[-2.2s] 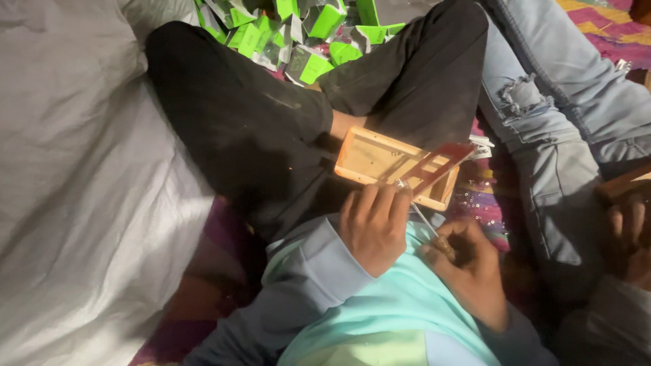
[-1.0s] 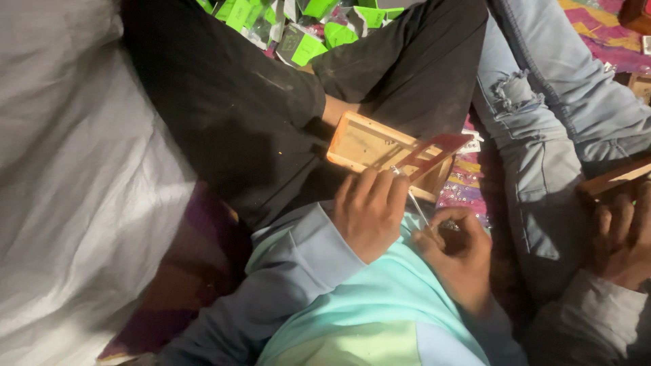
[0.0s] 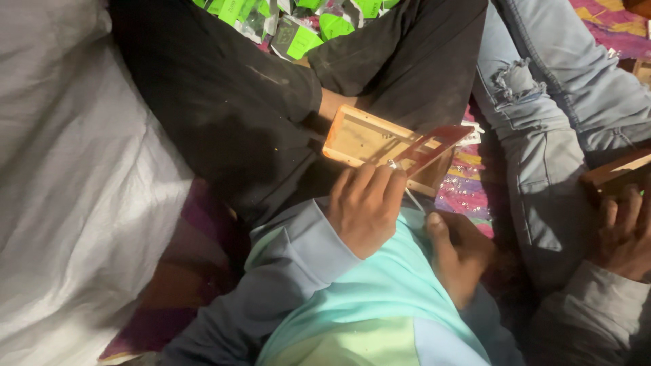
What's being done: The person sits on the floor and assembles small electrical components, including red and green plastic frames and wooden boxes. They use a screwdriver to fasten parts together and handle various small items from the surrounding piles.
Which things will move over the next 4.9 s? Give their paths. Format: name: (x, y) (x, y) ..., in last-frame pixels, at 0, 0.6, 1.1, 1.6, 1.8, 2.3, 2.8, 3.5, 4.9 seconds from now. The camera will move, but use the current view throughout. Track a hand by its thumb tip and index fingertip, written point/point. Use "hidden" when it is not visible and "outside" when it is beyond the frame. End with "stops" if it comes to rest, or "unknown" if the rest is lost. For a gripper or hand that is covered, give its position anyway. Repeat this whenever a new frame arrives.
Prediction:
right hand: (432, 216)/(429, 221) (423, 231)/(437, 224) (420, 229)/(434, 221) (419, 229)/(432, 223) (419, 229)/(430, 221) (411, 235)/(421, 222) (422, 224)/(411, 218) (425, 221)/(413, 216) (412, 230)/(422, 223)

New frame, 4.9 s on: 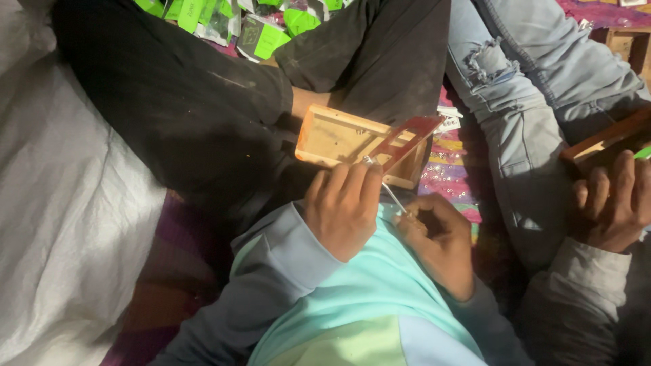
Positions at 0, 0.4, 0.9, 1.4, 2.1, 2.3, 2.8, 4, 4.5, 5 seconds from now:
right hand: (397, 221)/(406, 213) (409, 206)/(394, 208) (406, 211)/(402, 203) (413, 208)/(407, 209) (402, 211)/(405, 204) (402, 211)/(402, 201) (396, 214)/(407, 206) (404, 210)/(408, 207) (405, 213)/(405, 210) (404, 220)/(415, 216)

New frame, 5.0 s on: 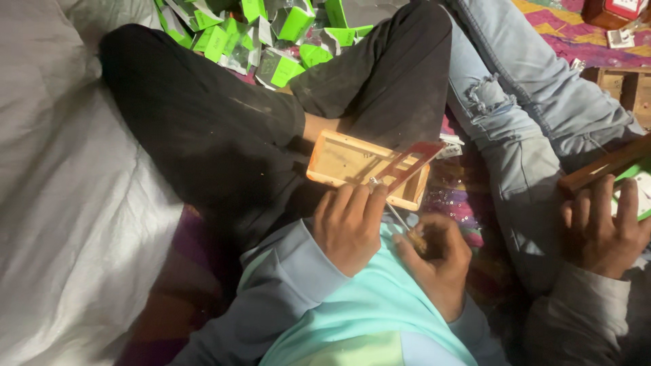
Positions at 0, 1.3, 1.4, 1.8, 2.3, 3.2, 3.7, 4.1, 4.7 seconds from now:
red switch plate with white fittings: (392, 177) (389, 177) (390, 177) (391, 174) (389, 174) (351, 172) (325, 161) (321, 154) (325, 149)
left hand: (371, 210)/(381, 186) (370, 206)/(381, 184) (368, 208)/(381, 184) (371, 207)/(380, 181) (372, 200)/(379, 177) (311, 160)/(335, 145) (315, 157)/(341, 177) (312, 169)/(339, 181) (314, 167)/(355, 181)
right hand: (408, 243)/(419, 239) (576, 194)/(594, 193) (577, 192)/(596, 193) (588, 199)/(602, 190) (580, 201)/(580, 190) (560, 202)/(572, 184) (563, 197)/(562, 187) (542, 196)/(539, 196) (456, 215)/(459, 205)

